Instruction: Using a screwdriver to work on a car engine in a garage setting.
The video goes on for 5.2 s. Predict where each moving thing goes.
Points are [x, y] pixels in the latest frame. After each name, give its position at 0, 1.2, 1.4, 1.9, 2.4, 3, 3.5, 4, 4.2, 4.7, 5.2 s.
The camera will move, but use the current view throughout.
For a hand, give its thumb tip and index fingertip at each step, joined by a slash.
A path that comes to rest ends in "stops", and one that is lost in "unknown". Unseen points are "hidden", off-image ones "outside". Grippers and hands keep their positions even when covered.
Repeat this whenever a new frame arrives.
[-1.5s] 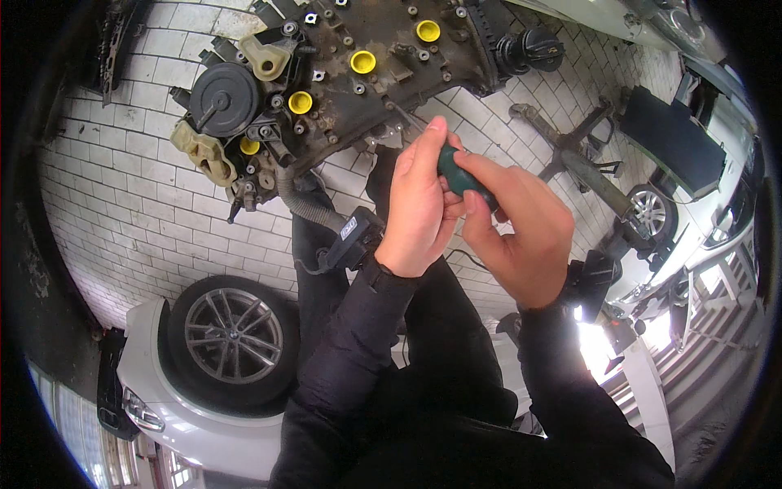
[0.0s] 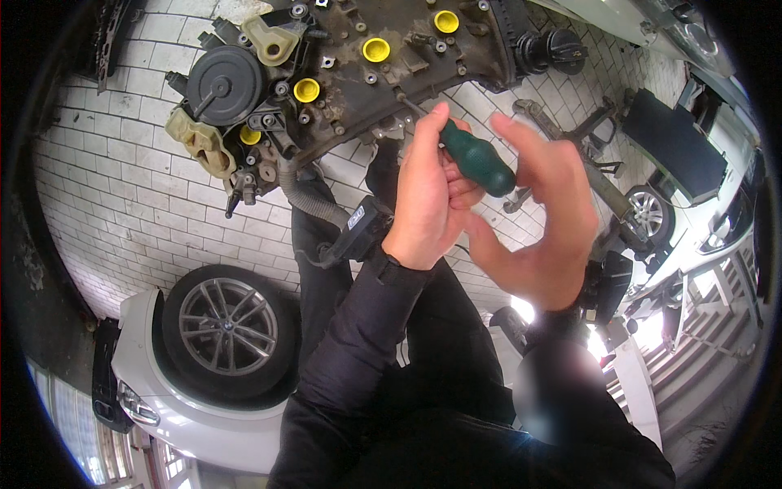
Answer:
green-handled screwdriver: [462, 145] [463, 123] [460, 121] [454, 111] [448, 106] [451, 109] [451, 97] [439, 58] [431, 60] [423, 45] [421, 43]
left hand: [439, 109]/[464, 136] [440, 79]/[465, 114] [439, 75]/[463, 111] [426, 69]/[456, 101] [421, 68]/[450, 97] [424, 73]/[461, 101] [422, 65]/[459, 90] [406, 16]/[444, 49] [401, 22]/[438, 52] [397, 19]/[443, 41] [399, 16]/[442, 42]
right hand: [492, 201]/[502, 127] [505, 167]/[505, 127] [510, 160]/[493, 123] [484, 148]/[490, 92] [480, 158]/[493, 70] [477, 162]/[490, 72] [484, 148]/[486, 84] [483, 114]/[490, 61] [475, 107]/[477, 59] [465, 69]/outside [461, 71]/outside

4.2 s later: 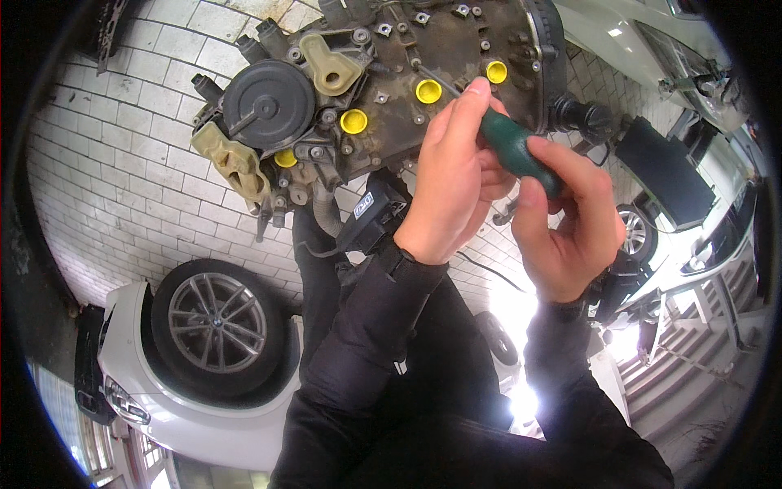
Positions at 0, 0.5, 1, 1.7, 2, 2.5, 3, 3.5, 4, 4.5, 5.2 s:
green-handled screwdriver: [495, 128] [494, 117] [494, 116] [500, 112] [562, 132] [572, 64] [568, 62] [561, 51] [569, 48] [586, 75] [566, 98]
left hand: [471, 80]/[497, 116] [466, 75]/[505, 107] [469, 72]/[503, 108] [460, 73]/[498, 105] [525, 81]/[562, 128] [549, 32]/[562, 68] [541, 25]/[553, 66] [540, 19]/[556, 56] [542, 13]/[565, 52] [552, 39]/[586, 77] [547, 67]/[570, 96]
right hand: [526, 183]/[540, 143] [532, 156]/[562, 99] [532, 163]/[579, 77] [542, 155]/[573, 80] [598, 182]/[618, 146] [609, 109]/[616, 83] [608, 101]/[613, 73] [608, 78]/[617, 49] [618, 73]/[635, 25] [627, 111]/[635, 75] [611, 124]/[622, 105]

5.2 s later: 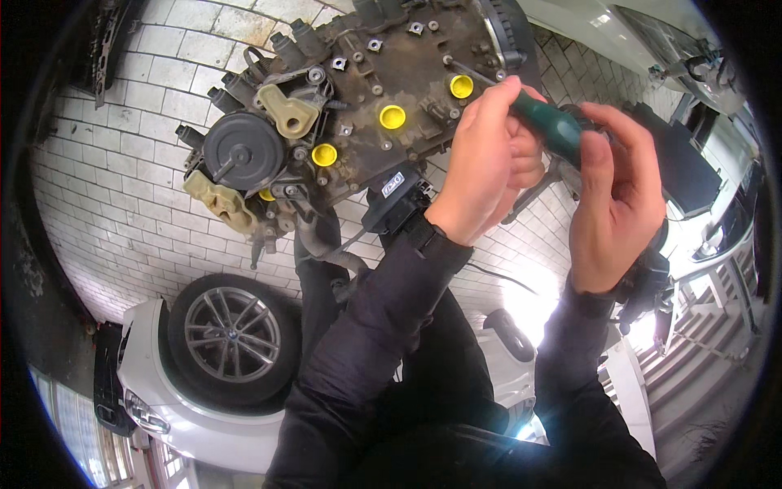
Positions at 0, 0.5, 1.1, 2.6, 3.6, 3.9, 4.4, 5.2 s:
green-handled screwdriver: [529, 110] [537, 103] [540, 99] [538, 153] [540, 146] [541, 153] [554, 186] [540, 183]
left hand: [508, 77]/[536, 105] [512, 64]/[533, 94] [513, 64]/[529, 97] [517, 111]/[536, 142] [520, 113]/[534, 146] [517, 113]/[539, 155] [538, 153]/[540, 188] [527, 150]/[529, 188]
right hand: [579, 134]/[592, 110] [578, 136]/[606, 78] [579, 132]/[613, 70] [568, 177]/[589, 140] [570, 177]/[600, 126] [562, 181]/[594, 127] [584, 214]/[596, 185] [567, 210]/[577, 189]

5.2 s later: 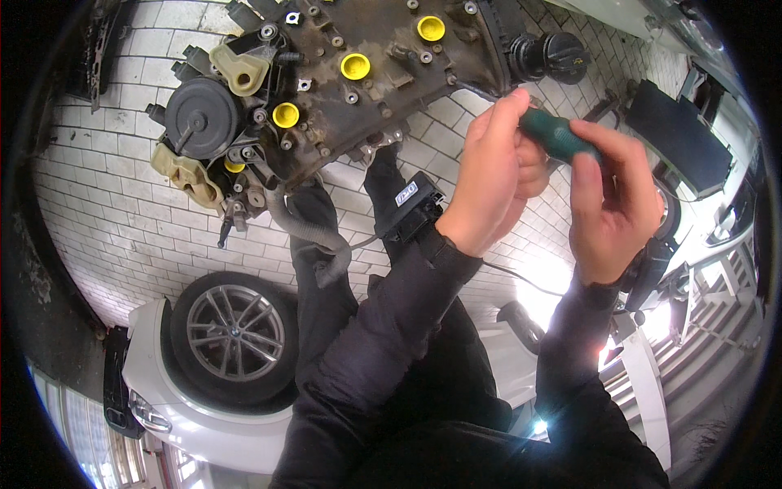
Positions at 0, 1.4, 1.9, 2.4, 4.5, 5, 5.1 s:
green-handled screwdriver: [536, 125] [532, 118] [532, 128] [528, 122] hidden outside outside
left hand: [516, 90]/[524, 133] [505, 82]/[517, 134] [507, 89]/[533, 127] [502, 89]/[519, 134] outside outside outside
right hand: [573, 153]/[581, 125] [573, 160]/[582, 101] [560, 161]/[579, 96] [564, 169]/[572, 116] unknown

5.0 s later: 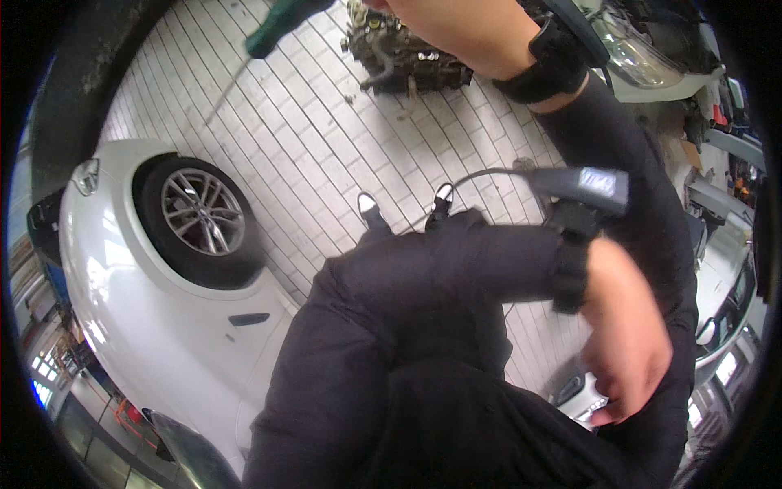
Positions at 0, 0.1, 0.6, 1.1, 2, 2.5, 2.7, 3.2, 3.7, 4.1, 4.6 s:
green-handled screwdriver: [264, 39] [245, 84] [314, 173] [591, 271] hidden hidden hidden hidden [449, 121] [671, 133] [615, 208]
left hand: [611, 426]/[584, 429] [545, 409]/[520, 412] [469, 278]/[467, 278] [298, 353]/[278, 332] [473, 380]/[471, 364] [409, 448]/[406, 443] [373, 458]/[369, 453] [339, 482]/[349, 464] [323, 458]/[319, 453] [321, 412]/[323, 406] [383, 361]/[408, 288]
right hand: outside [279, 21]/[284, 38] [324, 156]/[324, 154] [586, 270]/[601, 257] [547, 266]/[566, 244] [496, 297]/[510, 269] [501, 316]/[513, 287] [583, 218]/[592, 199] [421, 139]/[467, 111] [699, 59]/[672, 43] [580, 201]/[580, 203]

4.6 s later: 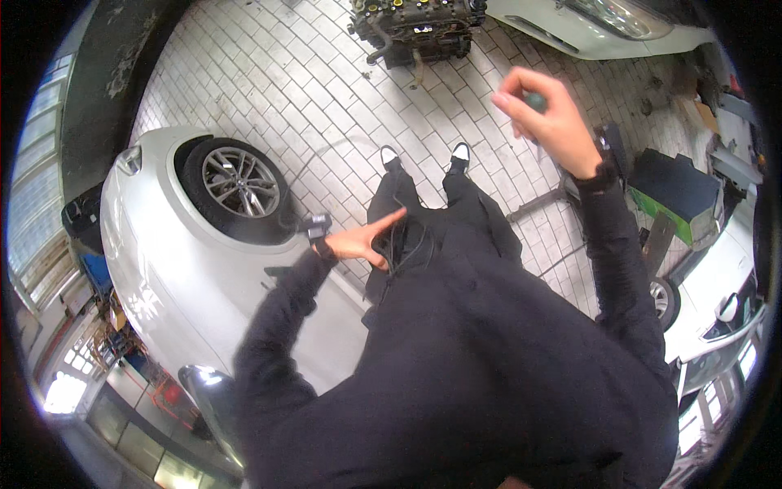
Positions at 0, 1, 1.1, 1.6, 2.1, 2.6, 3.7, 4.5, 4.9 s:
green-handled screwdriver: [535, 105] [547, 253] hidden hidden hidden hidden hidden [583, 366] [645, 223]
left hand: [385, 268]/[407, 210] [443, 217]/[443, 222] [439, 209]/[440, 214] [366, 189]/[379, 180] [263, 284]/[263, 287] [287, 346]/[285, 344] [353, 240]/[351, 239] [250, 245]/[248, 242] [214, 159]/[216, 152]
right hand: [496, 101]/[506, 107] [531, 267]/[542, 263] [516, 327]/[520, 330] [472, 327]/[474, 329] [469, 323]/[473, 324] [473, 316]/[478, 314] [454, 340]/[450, 344] [608, 359]/[606, 342] [647, 194]/[630, 189]

